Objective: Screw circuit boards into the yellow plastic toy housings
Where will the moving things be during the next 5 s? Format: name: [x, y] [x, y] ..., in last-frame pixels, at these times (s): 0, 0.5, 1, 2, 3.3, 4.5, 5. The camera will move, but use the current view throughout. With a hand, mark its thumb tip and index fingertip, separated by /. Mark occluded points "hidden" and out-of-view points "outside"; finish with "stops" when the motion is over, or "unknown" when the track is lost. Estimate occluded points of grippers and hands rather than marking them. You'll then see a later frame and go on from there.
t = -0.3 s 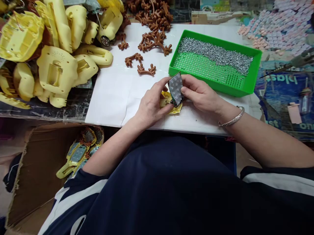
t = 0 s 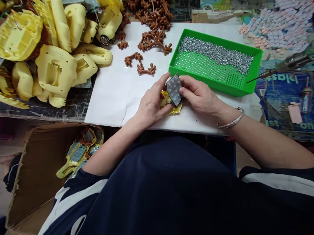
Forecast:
small circuit board with grey keypad: [174, 90] [167, 95] [163, 101] [163, 104] [163, 104] [190, 106] [190, 106]
grey electric screwdriver: [295, 63] [295, 63] hidden hidden hidden hidden outside
left hand: [176, 105]/[172, 74] [167, 108]/[158, 64] [159, 115]/[153, 78] [159, 115]/[153, 81] [159, 116]/[152, 81] [170, 111]/[177, 106] [189, 111]/[194, 108]
right hand: [175, 89]/[166, 86] [170, 92]/[167, 93] [163, 95]/[161, 97] [161, 111]/[158, 99] [161, 111]/[159, 100] unknown

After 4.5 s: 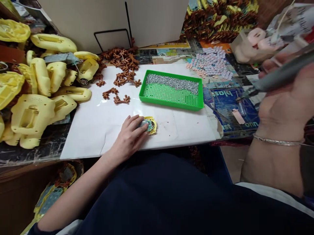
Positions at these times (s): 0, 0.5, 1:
grey electric screwdriver: hidden [237, 34] [236, 40]
left hand: [145, 132]/[150, 127] [160, 129]/[164, 126] [159, 130]/[164, 126]

